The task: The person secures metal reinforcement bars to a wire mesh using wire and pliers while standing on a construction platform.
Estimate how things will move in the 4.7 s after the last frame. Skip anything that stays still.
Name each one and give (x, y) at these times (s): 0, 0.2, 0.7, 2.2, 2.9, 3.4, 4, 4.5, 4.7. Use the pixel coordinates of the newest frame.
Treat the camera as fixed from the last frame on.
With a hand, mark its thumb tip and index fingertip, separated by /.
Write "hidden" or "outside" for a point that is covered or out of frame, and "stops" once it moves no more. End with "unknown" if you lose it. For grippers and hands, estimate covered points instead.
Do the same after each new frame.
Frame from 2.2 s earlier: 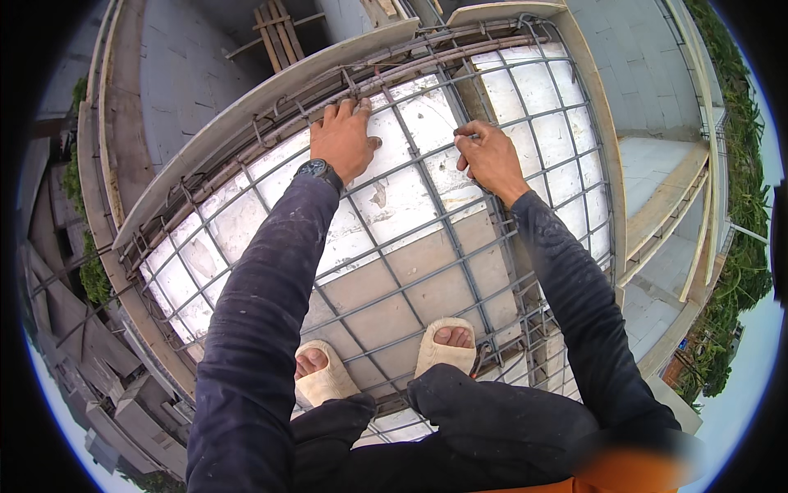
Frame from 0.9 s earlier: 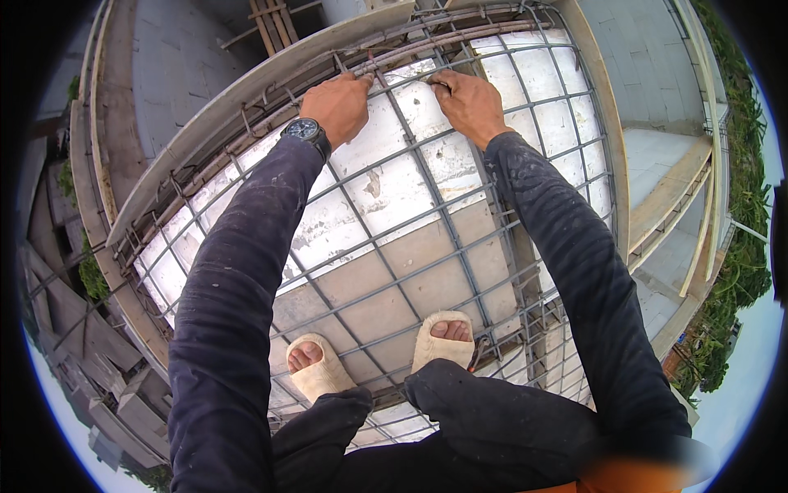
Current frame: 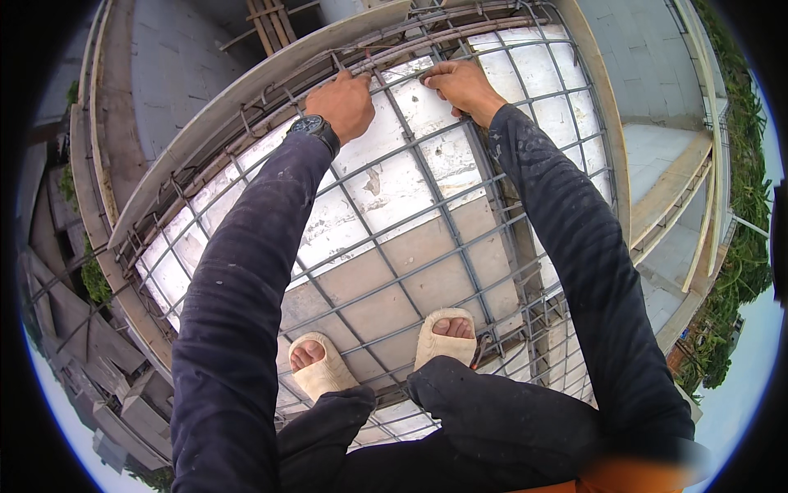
small coil of thin tie wire: (426, 81) (450, 116) (455, 119) (425, 122) (400, 96) (398, 92) (401, 81) (394, 96) (406, 90)
left hand: (360, 101)/(362, 87) (362, 99)/(363, 80) (355, 98)/(353, 84) (358, 88)/(350, 82) (360, 86)/(354, 80) (357, 80)/(351, 78) stops
right hand: (430, 80)/(427, 82) (425, 85)/(421, 88) (420, 83)/(417, 87) (411, 92)/(409, 94) (409, 105)/(410, 98) (408, 106)/(411, 99) (412, 96)/(417, 88) (409, 115)/(410, 106) (415, 108)/(418, 97)

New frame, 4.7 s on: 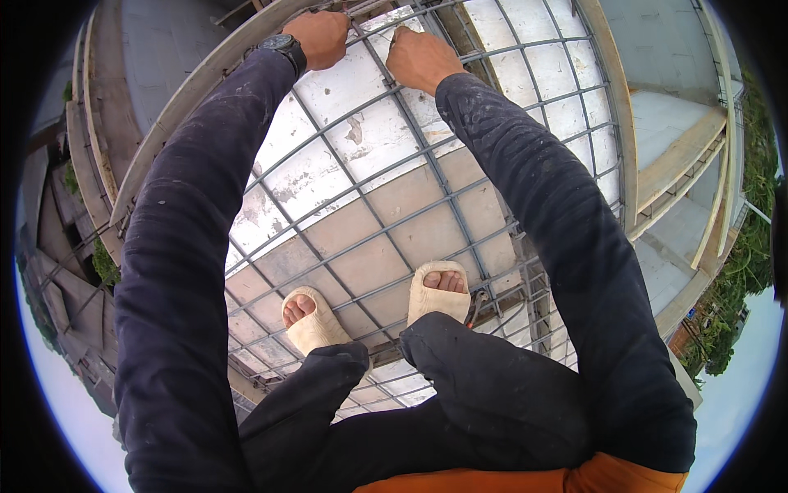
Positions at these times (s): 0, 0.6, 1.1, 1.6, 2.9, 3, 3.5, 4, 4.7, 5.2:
pliers with orange-banded dark handles: (474, 309) (474, 309) (474, 309) (474, 309) (474, 309) (474, 309) (474, 309) (457, 263) (409, 149) (343, 92)
small coil of thin tie wire: (389, 42) (376, 47) (394, 39) (397, 30) (392, 45) (424, 36) (417, 49) (411, 63) (450, 65) (449, 59)
left hand: (332, 38)/(333, 36) (333, 36)/(333, 34) (333, 31)/(337, 33) (325, 37)/(339, 34) (330, 41)/(334, 37) (334, 38)/(344, 35) (333, 37)/(335, 33) (362, 69)/(355, 49) (335, 39)/(338, 38) (339, 45)/(339, 42)
right hand: (398, 58)/(403, 49) (382, 67)/(386, 62) (400, 52)/(402, 48) (394, 48)/(397, 45) (405, 57)/(405, 44) (429, 55)/(432, 32) (471, 325)/(490, 312) (458, 307)/(475, 303) (410, 174)/(399, 130) (340, 91)/(337, 82)

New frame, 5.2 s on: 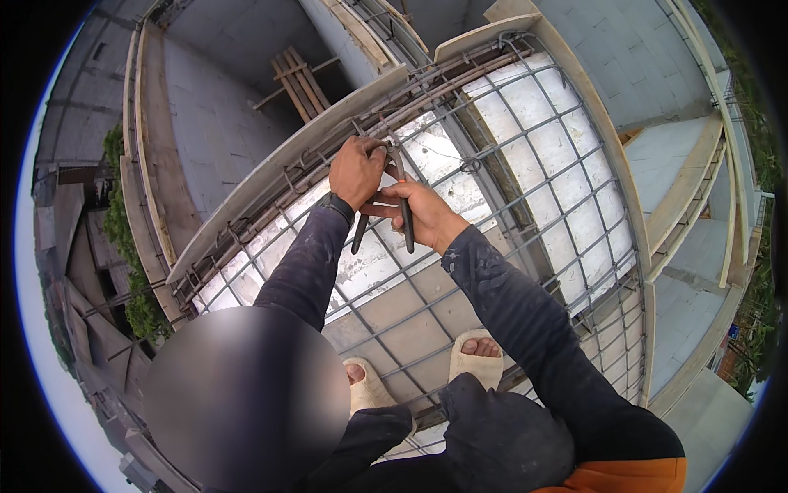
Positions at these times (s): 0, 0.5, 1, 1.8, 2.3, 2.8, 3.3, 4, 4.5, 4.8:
pliers with orange-banded dark handles: (388, 191) (395, 189) (408, 225) (442, 253) stops
small coil of thin tie wire: (468, 165) (473, 167) (473, 167) (443, 161) (426, 159) (509, 244) (468, 297) (473, 155) (456, 150) (466, 155)
left hand: (381, 150)/(379, 145) (391, 158)/(398, 173) (382, 166)/(389, 176) (394, 182)/(375, 152) (399, 188)/(377, 152) (412, 209)/(413, 169) (422, 282)/(412, 275) (397, 194)/(384, 150) (398, 196)/(379, 149) (392, 182)/(380, 151)
right hand: (386, 190)/(382, 182) (385, 184)/(382, 194) (401, 224)/(393, 220) (436, 160)/(443, 146) (433, 159)/(435, 160) (514, 242)/(512, 239) (477, 289)/(478, 282) (473, 154)/(474, 150) (458, 152)/(458, 149) (468, 154)/(468, 152)

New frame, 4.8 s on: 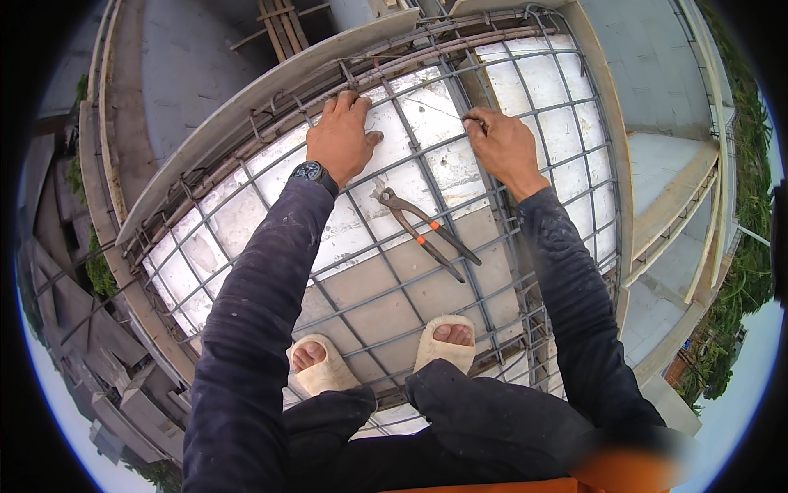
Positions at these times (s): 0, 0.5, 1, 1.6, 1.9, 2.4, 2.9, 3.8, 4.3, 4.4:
small coil of thin tie wire: (473, 122) (450, 122) (446, 109) (441, 109) (427, 106) (432, 103) (411, 99) (409, 100) (425, 141) (426, 141)
left hand: (376, 139)/(367, 102) (372, 120)/(359, 97) (374, 125)/(358, 107) (378, 136)/(357, 110) (378, 134)/(358, 107) (377, 133)/(356, 106) (380, 136)/(356, 109) (380, 88)/(375, 83) (393, 109)/(380, 70) (402, 111)/(377, 69)
right hand: (471, 122)/(470, 119) (454, 128)/(453, 121) (457, 117)/(452, 114) (453, 121)/(447, 117) (443, 115)/(429, 107) (430, 106)/(429, 100) (418, 102)/(414, 96) (409, 94)/(410, 105) (404, 85)/(402, 98) (390, 83)/(401, 100)

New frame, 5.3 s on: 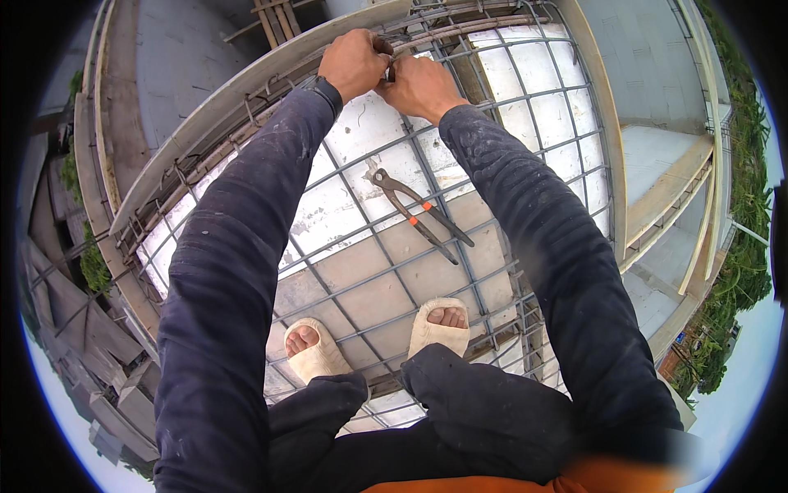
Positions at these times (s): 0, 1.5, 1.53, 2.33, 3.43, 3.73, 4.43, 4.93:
pliers with orange-banded dark handles: (417, 211) (476, 100) (475, 99) (441, 77) (454, 66) (452, 78) (478, 84) (460, 84)
small coil of thin tie wire: (389, 71) hidden hidden hidden hidden (446, 116) stops
left hand: (386, 58)/(382, 50) (296, 181)/(280, 138) stops
right hand: (386, 81)/(401, 79) (501, 115)/(484, 78) (499, 113)/(483, 78) (444, 100)/(472, 92) (480, 79)/(443, 41) (447, 92)/(457, 72) (471, 82)/(481, 58) (451, 93)/(488, 95)

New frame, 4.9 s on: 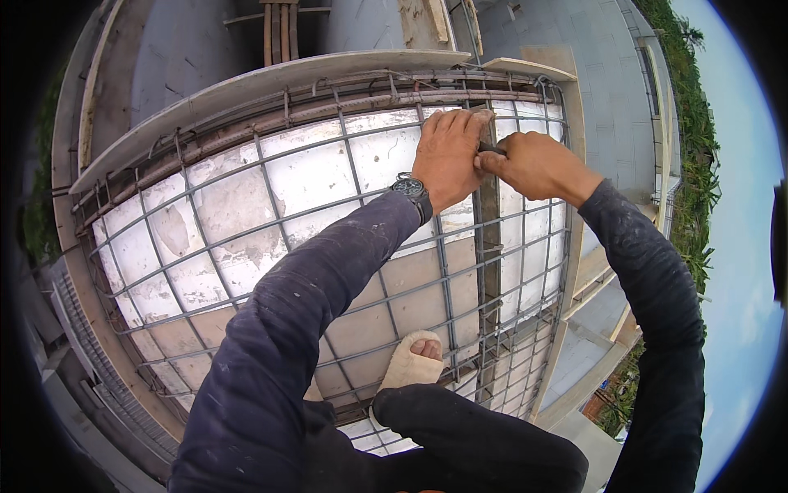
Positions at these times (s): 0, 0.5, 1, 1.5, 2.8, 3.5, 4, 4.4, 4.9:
pliers with orange-banded dark handles: (485, 145) (489, 154) (474, 136) (467, 115) (440, 319) (460, 322) (460, 322) hidden hidden
small coil of thin tie wire: (469, 171) (469, 171) (469, 171) (469, 171) (246, 323) (428, 358) (417, 330) (455, 310) (436, 305)
left hand: (479, 161)/(484, 119) (478, 154)/(490, 117) (475, 147)/(480, 118) (444, 150)/(440, 146) (235, 290)/(227, 281) (427, 322)/(419, 311) (409, 299)/(400, 293) (435, 304)/(427, 295) (427, 279)/(417, 276)
right hand: (486, 154)/(507, 161) (486, 169)/(508, 139) (488, 133)/(503, 120) (499, 111)/(508, 107) (431, 344)/(454, 327) (443, 353)/(431, 360) (424, 321)/(420, 317) (466, 295)/(454, 297) (428, 320)/(420, 303)

